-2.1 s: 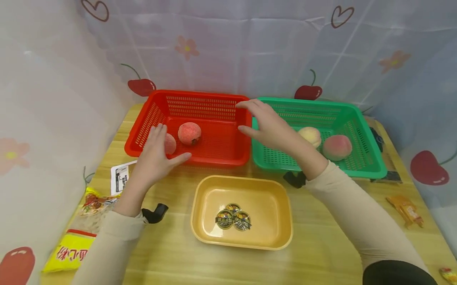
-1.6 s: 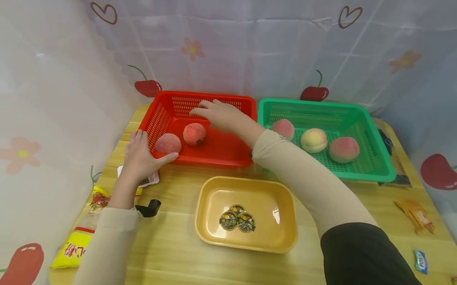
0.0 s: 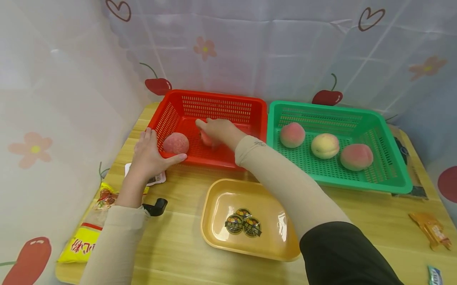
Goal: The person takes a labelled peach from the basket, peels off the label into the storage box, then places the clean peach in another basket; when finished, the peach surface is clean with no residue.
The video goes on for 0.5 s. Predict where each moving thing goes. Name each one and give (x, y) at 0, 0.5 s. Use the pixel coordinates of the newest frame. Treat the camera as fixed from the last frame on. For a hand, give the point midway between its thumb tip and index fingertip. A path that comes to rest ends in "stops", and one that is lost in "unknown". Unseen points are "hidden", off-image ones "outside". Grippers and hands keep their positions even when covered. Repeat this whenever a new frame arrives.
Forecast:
orange-pink speckled peach: (210, 135) (206, 124)

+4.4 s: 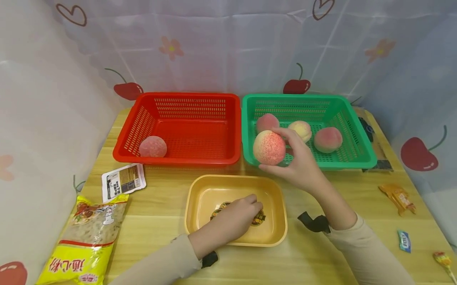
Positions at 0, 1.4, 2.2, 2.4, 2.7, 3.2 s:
orange-pink speckled peach: (269, 148) (282, 142) (282, 146) (283, 146) (280, 147) hidden
left hand: (258, 212) (253, 149) (253, 150) (251, 150) (226, 147) (154, 143)
right hand: (268, 149) (282, 140) (280, 141) (281, 137) (268, 130) (210, 126)

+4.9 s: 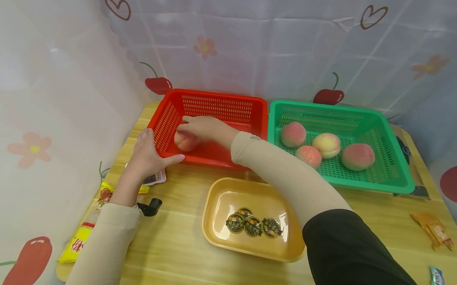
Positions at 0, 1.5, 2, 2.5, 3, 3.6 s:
fuzzy pink peach: (186, 139) (197, 139) (200, 137) (200, 134) (204, 136) hidden
round black and gold label: hidden hidden (204, 144) (197, 142) (196, 139) hidden
right hand: (185, 134) (193, 131) (194, 134) (202, 134) (200, 136) unknown

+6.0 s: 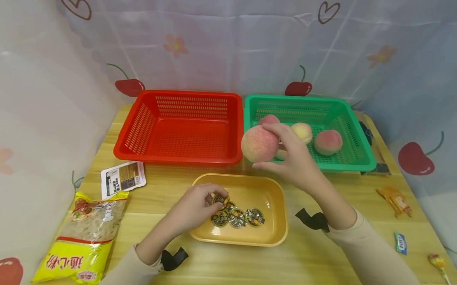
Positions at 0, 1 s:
round black and gold label: (219, 200) (221, 212)

